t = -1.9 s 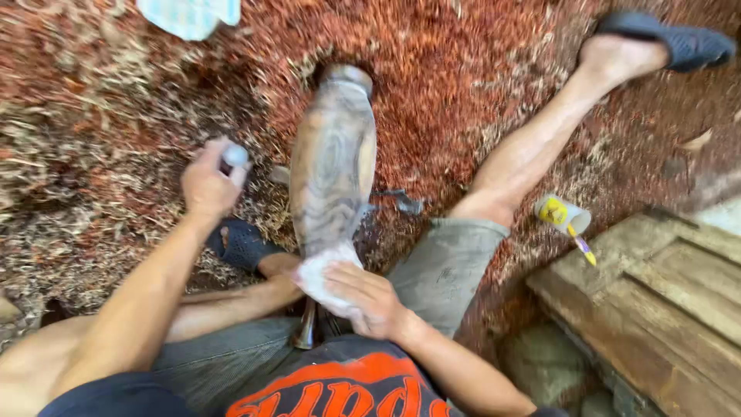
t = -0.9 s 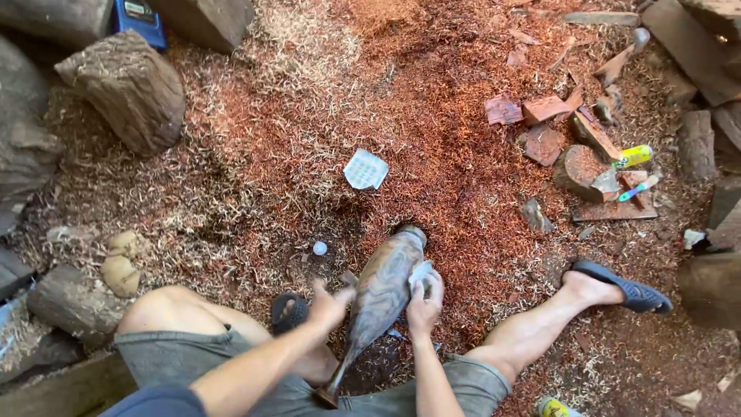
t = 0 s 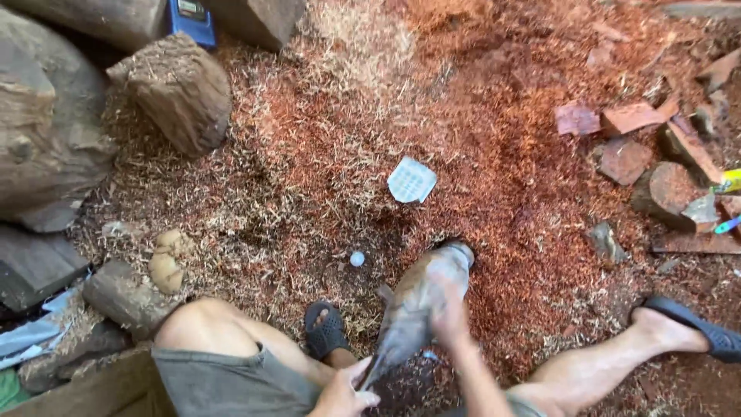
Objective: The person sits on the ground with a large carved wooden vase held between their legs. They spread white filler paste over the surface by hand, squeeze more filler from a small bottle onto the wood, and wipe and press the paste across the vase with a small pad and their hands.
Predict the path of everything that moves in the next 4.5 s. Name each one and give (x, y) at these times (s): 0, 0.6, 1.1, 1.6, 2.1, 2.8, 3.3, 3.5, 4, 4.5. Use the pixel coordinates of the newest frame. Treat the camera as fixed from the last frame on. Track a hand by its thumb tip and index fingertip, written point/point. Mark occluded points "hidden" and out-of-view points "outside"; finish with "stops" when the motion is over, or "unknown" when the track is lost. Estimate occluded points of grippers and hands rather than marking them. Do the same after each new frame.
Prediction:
carved wooden vase: (417, 307) (421, 308) (410, 306) (427, 319) (426, 311) (425, 311) (425, 308) (424, 303) stops
folded white-blue sanding pad: (445, 276) (457, 260) (447, 263) (454, 298) (433, 324) (439, 286) (451, 274) (425, 312) (449, 300) (458, 272)
left hand: (374, 401)/(375, 356) (380, 405)/(379, 357) (366, 411)/(371, 363) outside/(364, 387) outside/(358, 384) outside/(361, 384) outside/(359, 386) outside/(359, 381) outside/(354, 384) outside/(352, 384)
right hand: (437, 295)/(432, 275) (444, 271)/(445, 256) (436, 281)/(439, 264) (447, 305)/(456, 291) (410, 335)/(437, 312) (419, 292)/(440, 272) (443, 281)/(441, 273) (415, 316)/(413, 311) (437, 297)/(437, 310) (458, 269)/(456, 274)

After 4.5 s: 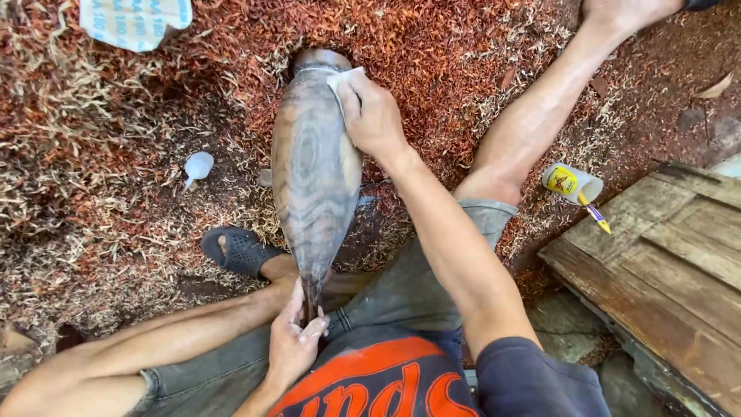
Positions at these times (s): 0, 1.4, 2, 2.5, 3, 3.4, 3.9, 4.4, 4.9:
folded white-blue sanding pad: (345, 86) (304, 153) (309, 155) (322, 76) (328, 74) (329, 74) (331, 108) (322, 170) (316, 191)
right hand: (342, 84)/(344, 90) (300, 186)/(311, 189) (305, 181)/(319, 185) (319, 103)/(337, 122) (323, 97)/(334, 116) (326, 99)/(339, 115) (320, 127)/(329, 145) (307, 190)/(316, 200) (297, 211)/(314, 216)

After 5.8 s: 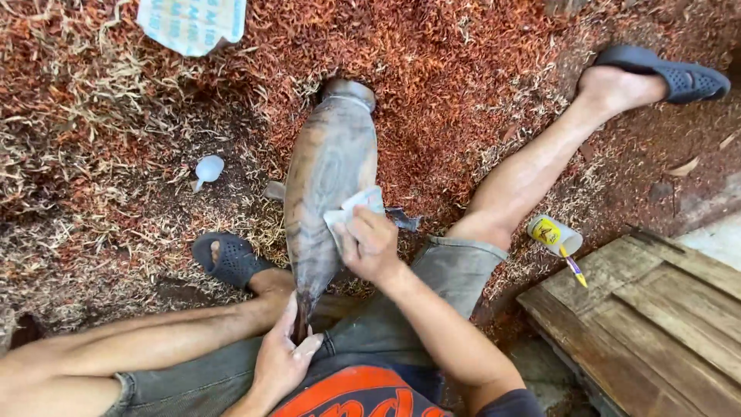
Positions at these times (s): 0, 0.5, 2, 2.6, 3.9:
carved wooden vase: (329, 188) (324, 188) (329, 197) (326, 191) (365, 195)
folded white-blue sanding pad: (353, 211) (349, 187) (365, 112) (322, 216) (365, 251)
left hand: (318, 338)/(296, 291) (318, 338)/(297, 292) (325, 345)/(304, 294) (334, 346)/(307, 288) (377, 301)/(404, 279)
right hand: (345, 211)/(351, 225) (333, 206)/(348, 216) (356, 132)/(361, 145) (321, 251)/(325, 250) (378, 308)/(373, 296)

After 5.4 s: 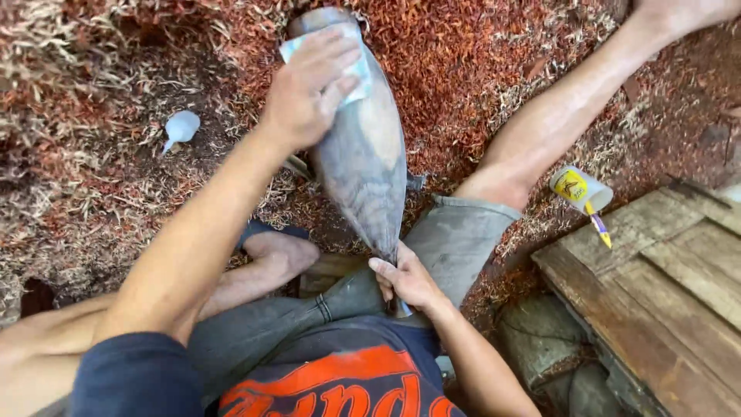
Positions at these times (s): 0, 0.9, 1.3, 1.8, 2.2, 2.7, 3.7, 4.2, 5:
folded white-blue sanding pad: (330, 66) (329, 81) (327, 93) (361, 153) (351, 126) (379, 212) (368, 170) (341, 90) (353, 126)
left hand: (351, 98)/(357, 65) (344, 104)/(348, 71) (351, 136)/(354, 108) (366, 177)/(373, 150) (367, 155)/(365, 113) (366, 235)/(391, 217) (366, 191)/(383, 171) (341, 106)/(355, 82) (345, 137)/(346, 108)

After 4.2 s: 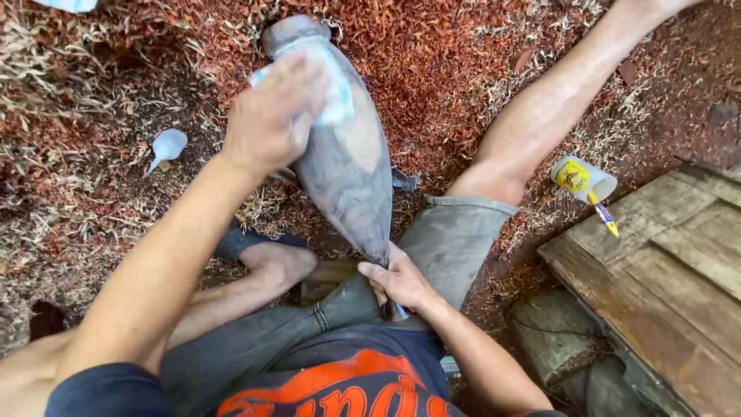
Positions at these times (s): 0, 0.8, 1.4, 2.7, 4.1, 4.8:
carved wooden vase: (337, 139) (338, 131) (341, 120) (335, 139) (338, 135) (342, 140)
folded white-blue sanding pad: (310, 88) (325, 125) (324, 98) (368, 125) (368, 228) (315, 120)
left hand: (311, 105)/(323, 79) (318, 136)/(316, 106) (324, 111)/(333, 99) (364, 139)/(360, 120) (366, 259)/(394, 234) (331, 144)/(334, 102)
right hand: (360, 264)/(363, 253) (359, 257)/(360, 243) (354, 233)/(358, 222) (352, 257)/(361, 219) (367, 255)/(378, 217) (365, 295)/(396, 250)

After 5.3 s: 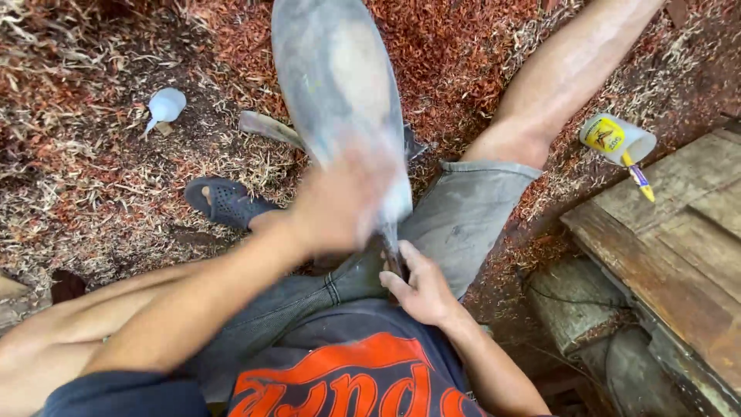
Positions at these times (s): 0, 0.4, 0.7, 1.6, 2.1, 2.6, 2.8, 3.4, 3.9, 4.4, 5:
carved wooden vase: (344, 98) (338, 98) (341, 114) (333, 107) (348, 107) (347, 110) (346, 107) (351, 108) (349, 110) (346, 104) (343, 104)
folded white-blue sanding pad: (370, 176) (385, 207) (330, 76) (321, 70) (313, 35) (328, 80) (366, 168) (332, 34) (329, 44) (367, 140) (382, 222)
left hand: (375, 211)/(391, 165) (374, 211)/(397, 174) (347, 92)/(355, 68) (353, 110)/(336, 48) (351, 70)/(350, 54) (358, 135)/(360, 107) (370, 195)/(383, 155) (355, 56)/(356, 12) (357, 92)/(358, 34) (379, 173)/(386, 115) (376, 247)/(397, 210)
right hand: (385, 277)/(388, 258) (382, 271)/(394, 237) (378, 263)/(389, 232) (373, 258)/(383, 229) (389, 273)/(385, 239) (384, 276)/(377, 254) (382, 263)/(382, 265) (377, 264)/(376, 251) (376, 270)/(376, 256) (377, 268)/(377, 255) (377, 267)/(380, 266)

